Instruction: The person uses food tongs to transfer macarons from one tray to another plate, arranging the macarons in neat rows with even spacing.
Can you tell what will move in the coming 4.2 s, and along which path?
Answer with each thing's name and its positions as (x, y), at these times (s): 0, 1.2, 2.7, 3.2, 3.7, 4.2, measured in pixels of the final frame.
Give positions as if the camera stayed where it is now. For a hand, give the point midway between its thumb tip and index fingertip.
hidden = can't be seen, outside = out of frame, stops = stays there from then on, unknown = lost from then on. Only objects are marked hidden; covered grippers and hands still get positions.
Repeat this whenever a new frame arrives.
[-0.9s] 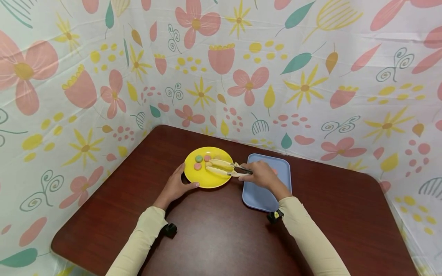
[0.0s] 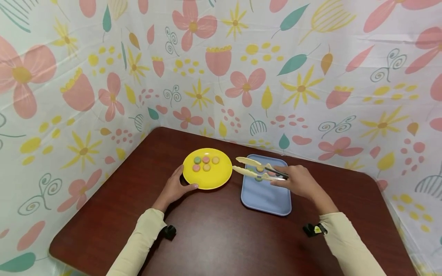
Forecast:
cream food tongs with black handle: (260, 169) (281, 182) (274, 177) (262, 170) (246, 167) (238, 169)
teal-green macaron: (259, 179) (259, 179) (252, 168) (240, 163) (224, 160) (219, 164)
right hand: (278, 176) (300, 189) (295, 183) (281, 177) (264, 172) (257, 174)

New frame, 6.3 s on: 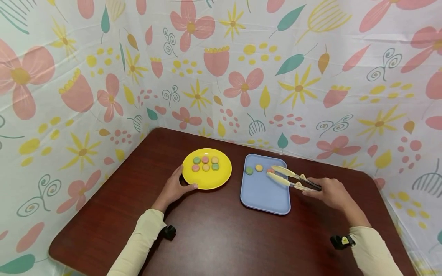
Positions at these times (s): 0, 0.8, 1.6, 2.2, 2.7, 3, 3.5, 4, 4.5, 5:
cream food tongs with black handle: (293, 179) (294, 177) (276, 156) (248, 154) (232, 161) (224, 166) (217, 174) (217, 175) (237, 166) (264, 160)
pink macaron: (270, 171) (271, 167) (251, 148) (223, 148) (209, 157) (202, 163) (197, 172) stops
right hand: (312, 186) (312, 185) (295, 161) (268, 159) (250, 166) (242, 170) (235, 177) (237, 178) (256, 170) (282, 165)

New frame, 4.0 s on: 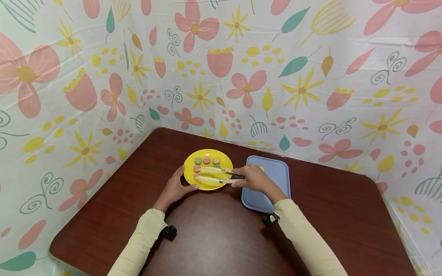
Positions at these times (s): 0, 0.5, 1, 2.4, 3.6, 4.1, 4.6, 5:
cream food tongs with black handle: (219, 176) (239, 167) (266, 162) (282, 178) (280, 169) (264, 165) (245, 166) (234, 173)
yellow macaron: (262, 168) (262, 168) (262, 168) (260, 169) (256, 161) (240, 158) (222, 160) (211, 175)
right hand: (238, 179) (258, 172) (284, 167) (300, 184) (298, 175) (285, 170) (264, 170) (252, 177)

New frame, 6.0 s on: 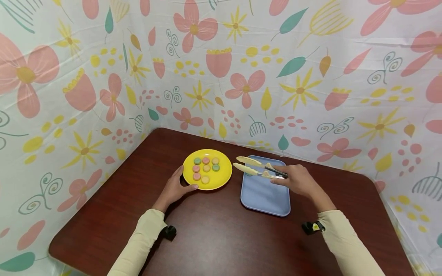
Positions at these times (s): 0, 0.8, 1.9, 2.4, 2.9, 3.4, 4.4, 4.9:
cream food tongs with black handle: (260, 169) (274, 178) (272, 179) (273, 176) (271, 169) (255, 169) (239, 176) (240, 175)
green macaron: (250, 172) (250, 172) (251, 170) (252, 168) (249, 161) (232, 162) (218, 172) (216, 175)
right hand: (279, 175) (292, 183) (289, 184) (292, 182) (290, 176) (274, 175) (257, 181) (260, 180)

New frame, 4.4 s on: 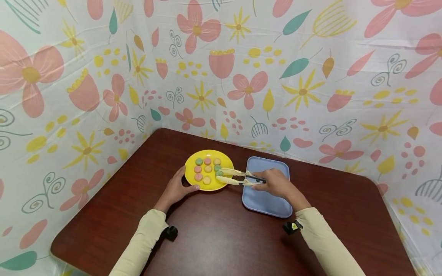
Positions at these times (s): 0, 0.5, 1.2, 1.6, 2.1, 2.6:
cream food tongs with black handle: (240, 177) (242, 176) (283, 175) (318, 186) (326, 195) (325, 200)
right hand: (258, 182) (262, 181) (299, 185) (332, 197) (341, 204) (335, 215)

